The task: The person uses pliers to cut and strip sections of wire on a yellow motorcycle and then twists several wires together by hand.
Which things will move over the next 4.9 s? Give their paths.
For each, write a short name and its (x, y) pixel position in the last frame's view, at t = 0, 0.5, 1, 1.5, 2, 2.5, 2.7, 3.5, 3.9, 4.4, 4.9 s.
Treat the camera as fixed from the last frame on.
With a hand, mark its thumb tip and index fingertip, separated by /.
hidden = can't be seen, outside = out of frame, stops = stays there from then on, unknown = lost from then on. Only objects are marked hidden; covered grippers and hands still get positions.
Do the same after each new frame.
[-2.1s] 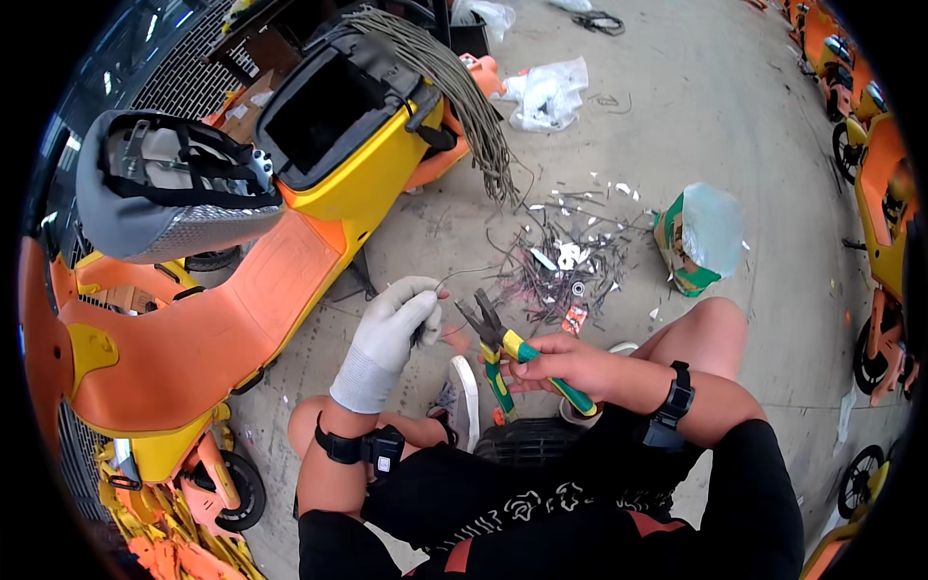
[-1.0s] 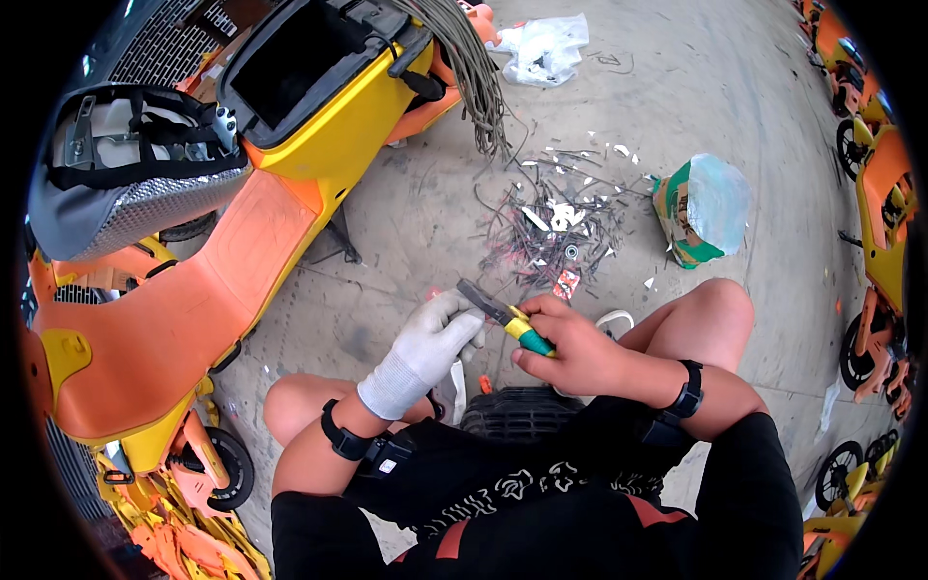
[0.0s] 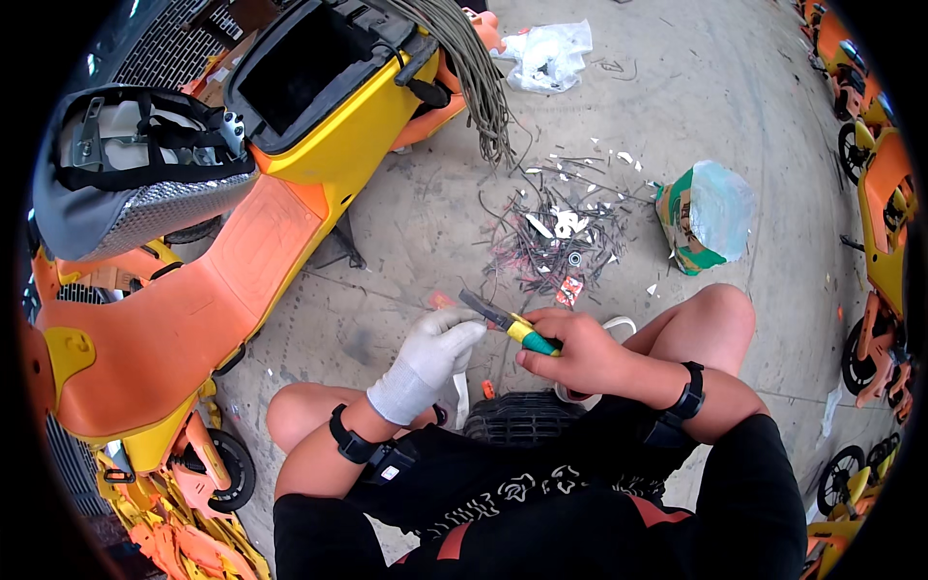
green and yellow pliers: (522, 332) (529, 336) (533, 338) (532, 341) (530, 343) (583, 328) (583, 333) (557, 351) (548, 357) (523, 358) (521, 345)
thin wire piece: (489, 323) (491, 329) (494, 330) (487, 328) (482, 334) (390, 256) (406, 220) hidden hidden hidden (538, 243)
left hand: (477, 328)/(489, 324) (482, 326)/(491, 331) (481, 323)/(489, 330) (473, 324)/(481, 331) (466, 333)/(478, 336) (384, 257)/(396, 256) (387, 227)/(399, 225) (492, 162)/(502, 159) (523, 181)/(529, 180) (520, 186)/(520, 184) (526, 246)/(526, 228)
right hand: (523, 359)/(538, 346) (526, 362)/(539, 356) (526, 362)/(521, 364) (532, 353)/(519, 372) (543, 348)/(517, 368) (568, 357)/(566, 356) (560, 356)/(583, 356) (512, 340)/(516, 329) (513, 345)/(515, 334) (482, 338)/(478, 326) (530, 259)/(518, 201)

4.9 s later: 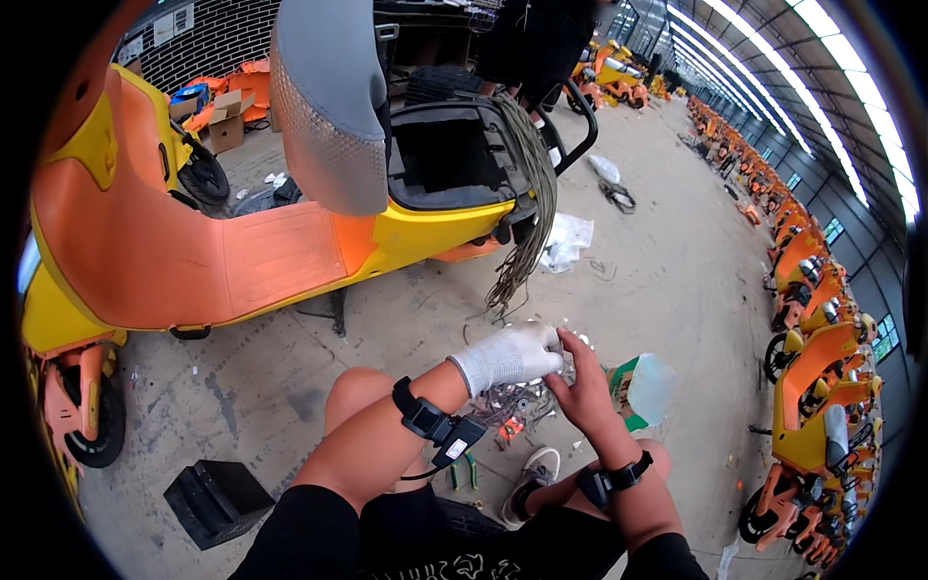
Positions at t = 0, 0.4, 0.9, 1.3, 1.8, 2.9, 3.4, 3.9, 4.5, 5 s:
thin wire piece: (561, 362) (536, 363) (543, 364) (546, 360) (543, 359) (547, 372) (548, 374) (547, 356) (528, 329) (531, 349)
left hand: (558, 360)/(551, 353) (531, 359)/(525, 356) (538, 361)/(530, 359) (540, 355)/(533, 357) (541, 353)/(532, 353) (537, 374)/(529, 375) (541, 370)/(536, 369) (530, 348)/(527, 347) (508, 322)/(503, 321) (517, 340)/(511, 342)
right hand: (549, 372)/(564, 332) (539, 370)/(539, 363) (546, 371)/(548, 366) (549, 365)/(550, 360) (547, 365)/(545, 363) (549, 381)/(546, 382) (555, 381)/(549, 383) (571, 373)/(564, 377) (569, 361)/(558, 354) (551, 370)/(546, 362)

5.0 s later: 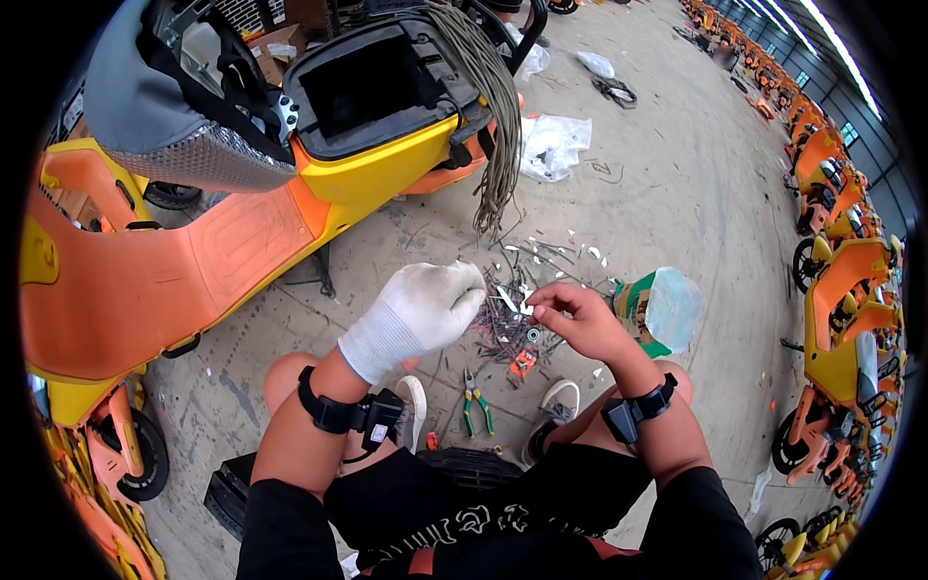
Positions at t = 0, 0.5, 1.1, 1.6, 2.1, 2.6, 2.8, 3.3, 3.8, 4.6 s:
thin wire piece: (505, 294) (507, 293) (511, 294) (504, 291) (459, 259) (451, 244) (452, 240) (512, 314) (517, 314) (524, 322)
left hand: (476, 293)/(473, 293) (476, 284)/(472, 285) (476, 277)/(472, 278) (461, 273)/(457, 273) (374, 230)/(373, 232) (385, 226)/(379, 229) (414, 233)/(405, 234) (504, 308)/(498, 304) (498, 314)/(499, 308) (517, 338)/(520, 350)
right hand: (537, 314)/(531, 304) (544, 319)/(539, 322) (557, 318)/(552, 325) (566, 322)/(558, 327) (592, 315)/(584, 320) (584, 299)/(585, 294) (582, 285)/(594, 258) (518, 332)/(519, 297) (529, 322)/(525, 311) (534, 323)/(530, 311)

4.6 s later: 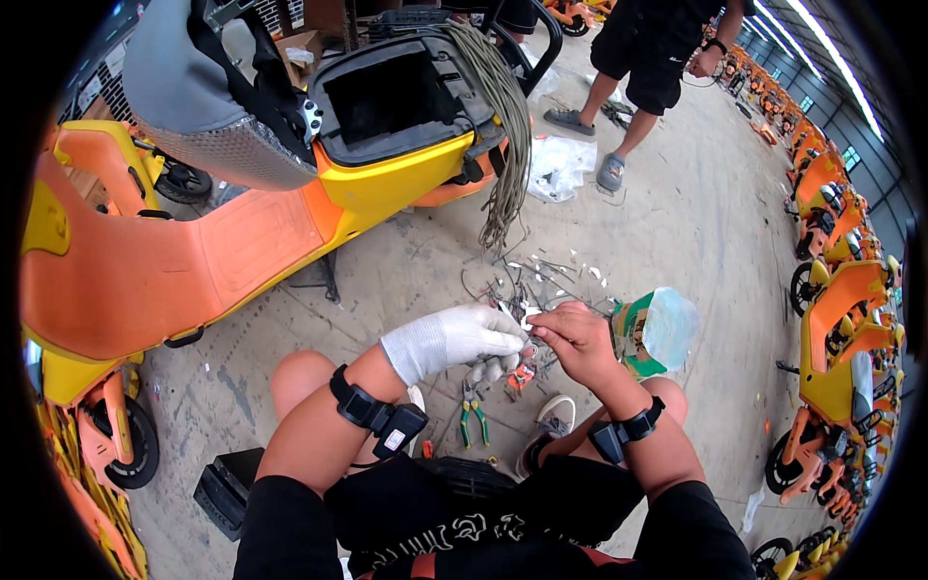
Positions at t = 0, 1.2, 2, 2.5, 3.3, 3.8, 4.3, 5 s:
thin wire piece: (528, 331) (520, 342) (518, 336) (520, 336) (517, 338) (553, 345) (562, 343) (502, 334)
left hand: (521, 345)/(522, 357) (511, 344)/(505, 352) (510, 340)/(506, 338) (506, 337)/(506, 335) (514, 334)/(507, 336) (546, 351)/(548, 339) (552, 357)/(554, 345) (482, 331)/(477, 328)
right hand: (537, 332)/(534, 321) (527, 349)/(525, 333) (525, 343)/(527, 335) (525, 340)/(526, 334) (520, 346)/(528, 335) (553, 359)/(558, 350) (566, 357)/(572, 351) (511, 340)/(515, 330)

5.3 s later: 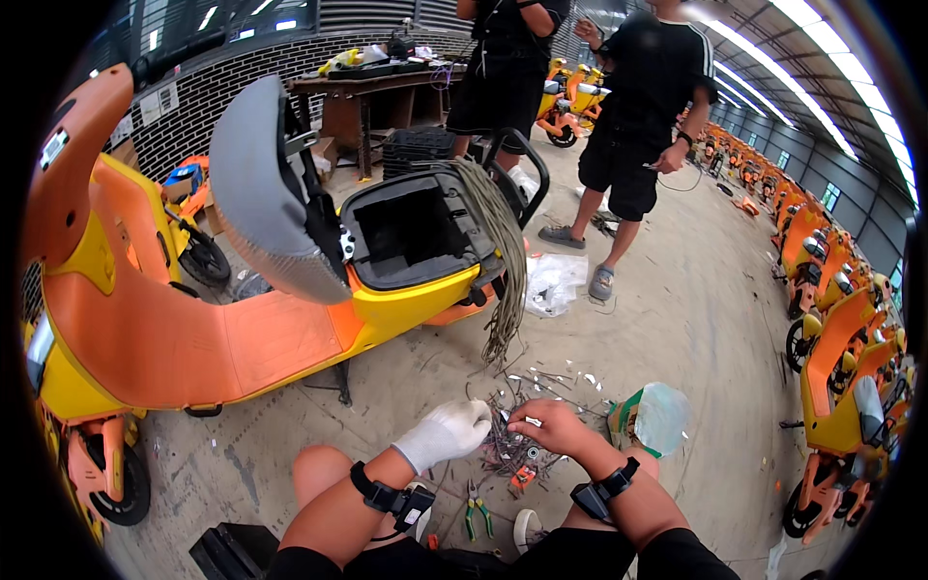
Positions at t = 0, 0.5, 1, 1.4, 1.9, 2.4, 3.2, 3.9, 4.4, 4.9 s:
left hand: (488, 426)/(482, 424) (497, 434)/(492, 432) (499, 435)/(494, 436) (499, 433)/(493, 433) (504, 434)/(497, 433) (500, 431)/(491, 430) (504, 433)/(496, 427) (506, 427)/(498, 422) stops

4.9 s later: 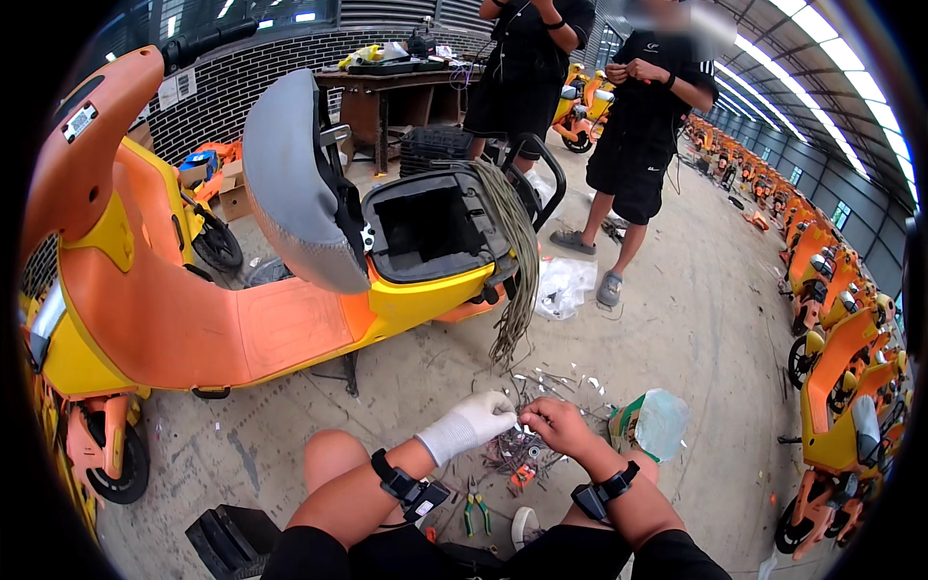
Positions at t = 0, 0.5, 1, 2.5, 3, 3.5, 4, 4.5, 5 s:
thin wire piece: (518, 418) (525, 416) (516, 416) (515, 412) (511, 412) (520, 398) (515, 409) (523, 403) (505, 410)
right hand: (523, 419)/(526, 416) (524, 415)/(528, 422) (522, 421)/(525, 416) (516, 407)/(517, 422) (518, 416)/(517, 409) (524, 401)/(527, 408) (517, 413)/(519, 402) (526, 407)/(529, 407) (526, 404)/(538, 370)

